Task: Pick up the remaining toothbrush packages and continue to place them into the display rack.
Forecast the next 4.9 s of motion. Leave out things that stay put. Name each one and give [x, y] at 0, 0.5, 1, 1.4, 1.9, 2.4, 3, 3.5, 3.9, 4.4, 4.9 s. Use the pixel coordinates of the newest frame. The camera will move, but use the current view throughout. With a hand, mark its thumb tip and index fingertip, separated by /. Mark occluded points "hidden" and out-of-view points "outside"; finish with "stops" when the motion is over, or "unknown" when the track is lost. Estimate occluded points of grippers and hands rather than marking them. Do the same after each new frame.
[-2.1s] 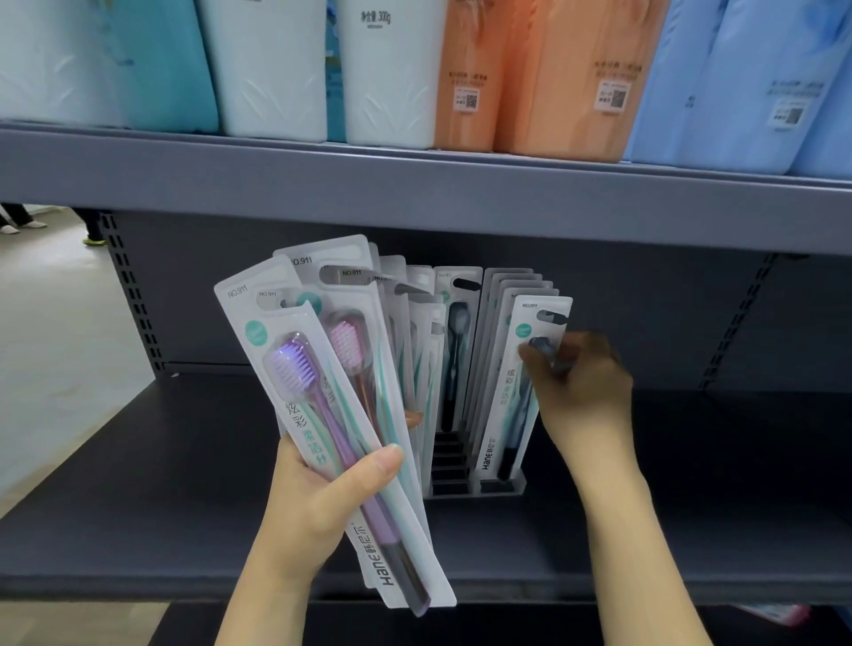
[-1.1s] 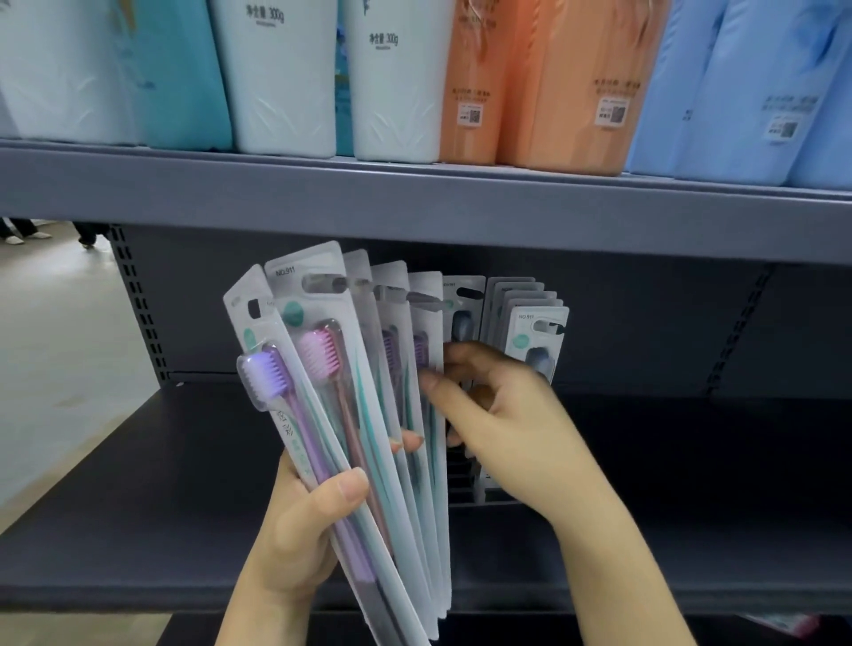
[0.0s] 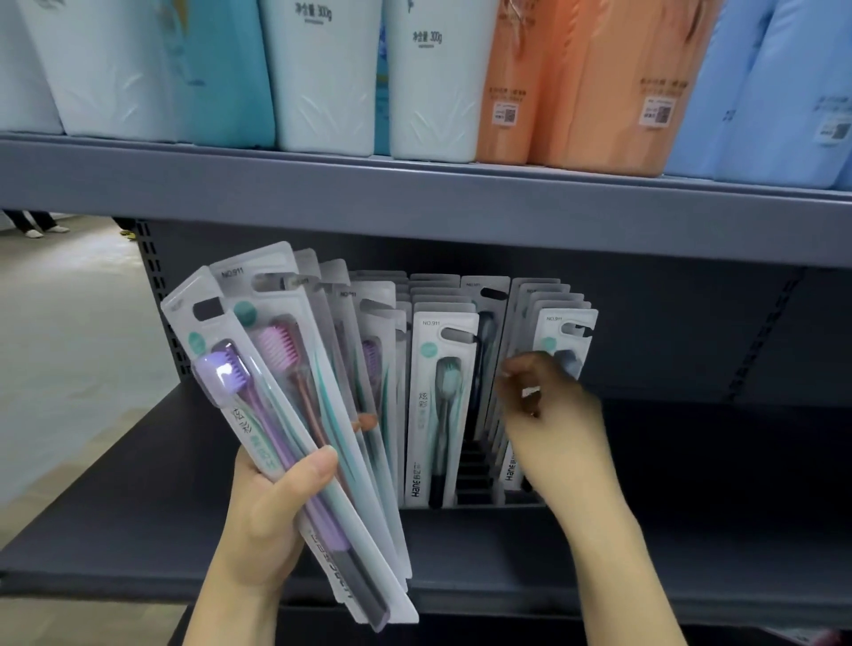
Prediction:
bunch of toothbrush packages: [304, 433] [278, 433] [268, 432] [224, 437] [173, 455] [169, 475] [175, 471] [156, 453] [134, 435] [148, 441] [159, 436]
green toothbrush package: [441, 410] [439, 407] [440, 406] [466, 377] [341, 394] [307, 396] [286, 413] [304, 400] [273, 373] [304, 386] [315, 397]
left hand: [328, 467]/[350, 414] [313, 469]/[328, 410] [330, 465]/[323, 405] [276, 473]/[284, 407] [223, 493]/[252, 415] [220, 517]/[254, 448] [225, 506]/[253, 438] [237, 469]/[215, 438] [205, 437]/[191, 425] [225, 450]/[208, 419] [221, 448]/[221, 413]
right hand: [499, 376]/[497, 364] [415, 459]/[459, 433] [418, 468]/[446, 474] [437, 444]/[459, 473] [318, 487]/[331, 453] [266, 508]/[302, 477] [263, 397]/[301, 344] [297, 286]/[305, 271] [282, 292]/[294, 291] [295, 297]/[303, 291] [298, 310]/[310, 302]

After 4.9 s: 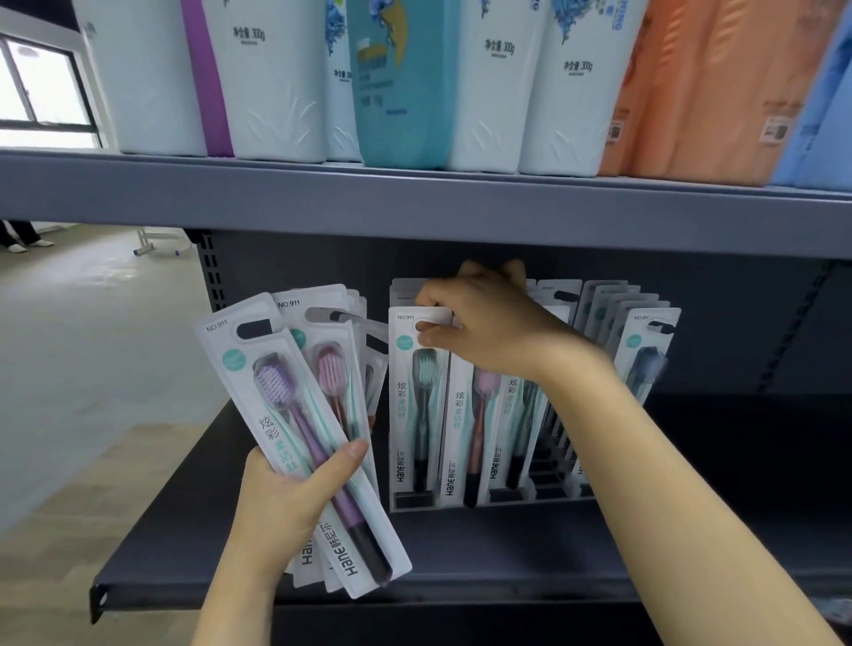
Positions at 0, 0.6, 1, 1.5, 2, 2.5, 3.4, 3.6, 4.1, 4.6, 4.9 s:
bunch of toothbrush packages: [306, 440] [297, 425] [322, 423] [318, 431] [300, 443] [323, 452] [302, 467] [280, 459] [264, 458] stops
green toothbrush package: [523, 404] [523, 404] [523, 404] [529, 396] [607, 360] [460, 384] [394, 395] [408, 384] [418, 404] stops
left hand: [361, 449]/[359, 416] [354, 428]/[355, 418] [373, 423]/[375, 417] [371, 428]/[378, 416] [359, 445]/[363, 443] [385, 455]/[382, 441] [373, 480]/[364, 468] [353, 469]/[341, 471] [332, 457]/[317, 445] stops
right hand: [412, 316]/[416, 308] [418, 310]/[420, 284] [586, 337]/[571, 334] [504, 465]/[521, 468] [530, 433]/[545, 435] [445, 492]/[437, 468] [378, 330]/[417, 322] [409, 318]/[431, 319] [420, 379]/[438, 377] [426, 377]/[444, 376] [422, 377]/[438, 372]

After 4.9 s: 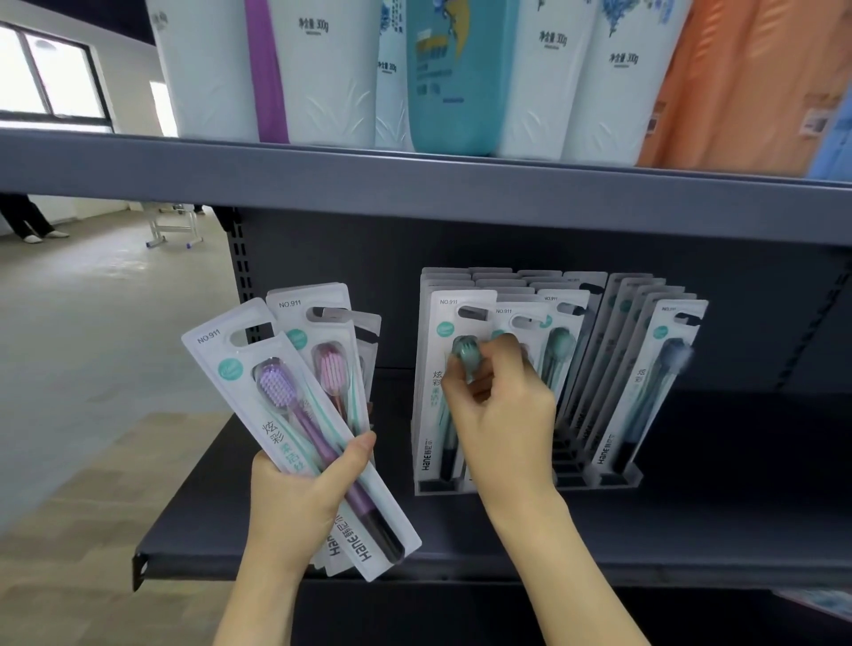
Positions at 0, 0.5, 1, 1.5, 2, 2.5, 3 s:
bunch of toothbrush packages: [306, 433] [316, 425] [310, 427] [308, 428] [311, 422] [312, 417] [328, 413]
left hand: [370, 437]/[358, 422] [380, 430]/[368, 411] [376, 432]/[364, 410] [375, 431]/[362, 416] [375, 425]/[363, 409] [376, 416]/[370, 407] [388, 414]/[377, 400]
right hand: [455, 362]/[470, 357] [459, 364]/[473, 356] [449, 365]/[466, 361] [449, 366]/[465, 368] [483, 297]/[478, 312] [444, 288]/[444, 291] [432, 325]/[402, 272]

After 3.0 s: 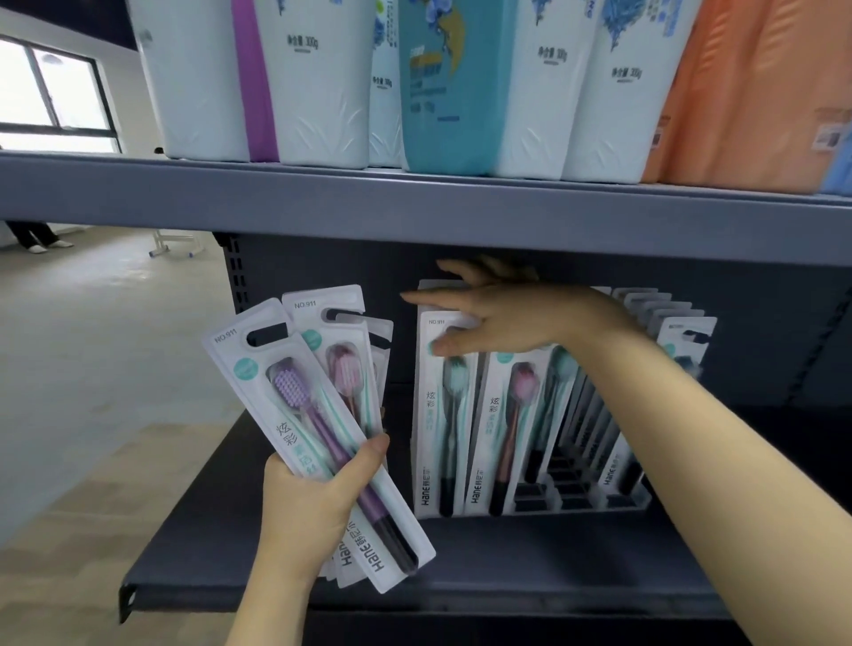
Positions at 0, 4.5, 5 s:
bunch of toothbrush packages: [322, 440] [317, 383] [304, 387]
pink toothbrush package: hidden [432, 300] [420, 323]
left hand: [385, 439]/[374, 426] [363, 377]/[354, 386] [351, 378]/[340, 378]
right hand: [431, 345]/[400, 289] [433, 292]/[442, 300] unknown

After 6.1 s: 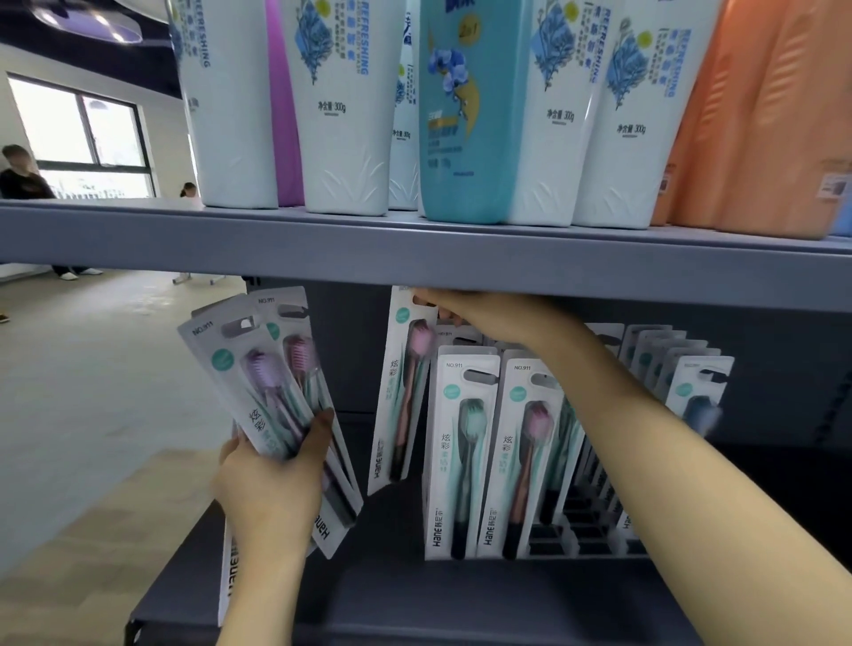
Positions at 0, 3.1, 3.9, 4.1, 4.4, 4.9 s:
bunch of toothbrush packages: [280, 426] [273, 421] [270, 464] [273, 465] [279, 470] [276, 461]
pink toothbrush package: [406, 386] [340, 420] [344, 456] stops
blue toothbrush package: hidden [402, 389] [423, 484] [427, 483] [428, 484] [469, 507]
left hand: [328, 407]/[310, 411] [319, 409]/[291, 418] [322, 448]/[308, 468] [325, 448]/[307, 467] [329, 457]/[308, 470] [331, 447]/[313, 466]
right hand: [409, 284]/[415, 306] [397, 311]/[410, 323] [434, 392]/[422, 404] [427, 398]/[424, 391] [394, 464]/[449, 363] [463, 452]/[466, 394]

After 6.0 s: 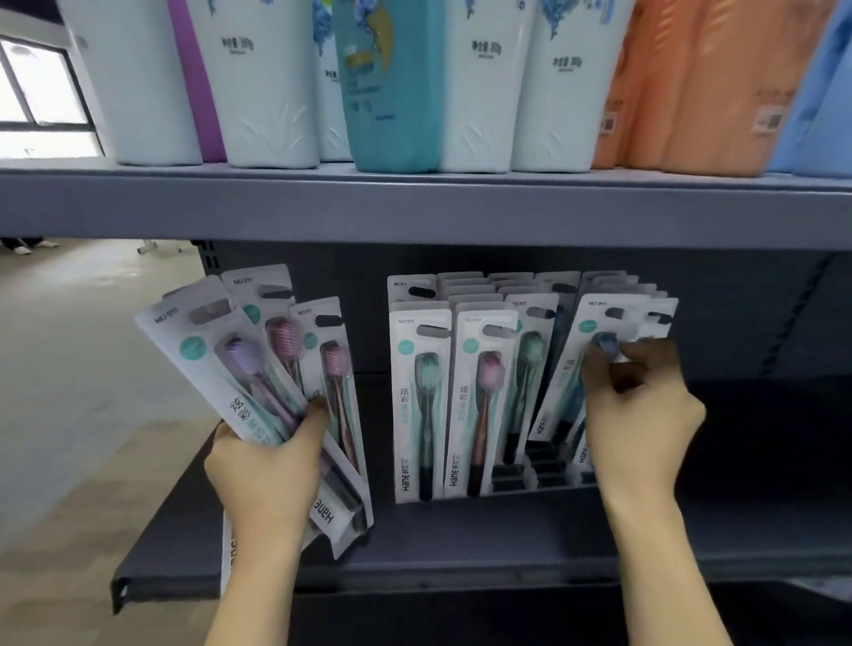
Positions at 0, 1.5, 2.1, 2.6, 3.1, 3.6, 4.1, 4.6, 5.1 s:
bunch of toothbrush packages: [266, 410] [292, 395] [290, 396] [290, 396] [292, 399] [289, 400] [289, 397] [285, 398] [294, 394]
pink toothbrush package: [335, 402] [357, 385] stops
blue toothbrush package: [586, 370] [567, 350] [567, 350] [567, 350] [571, 347] [561, 341] [559, 341] [555, 341] [554, 349]
left hand: [316, 399]/[299, 411] [338, 378]/[315, 385] [336, 382]/[317, 391] [338, 381]/[314, 387] [341, 383]/[317, 391] [337, 384]/[313, 389] [341, 379]/[318, 390] [335, 383]/[314, 394] [344, 378]/[320, 396]
right hand: [604, 340]/[615, 352] [578, 322]/[582, 334] [578, 312]/[584, 328] [574, 312]/[580, 330] [580, 305]/[586, 324] [571, 293]/[584, 304] [577, 290]/[583, 297] [574, 302]/[575, 311] [578, 319]/[573, 320]

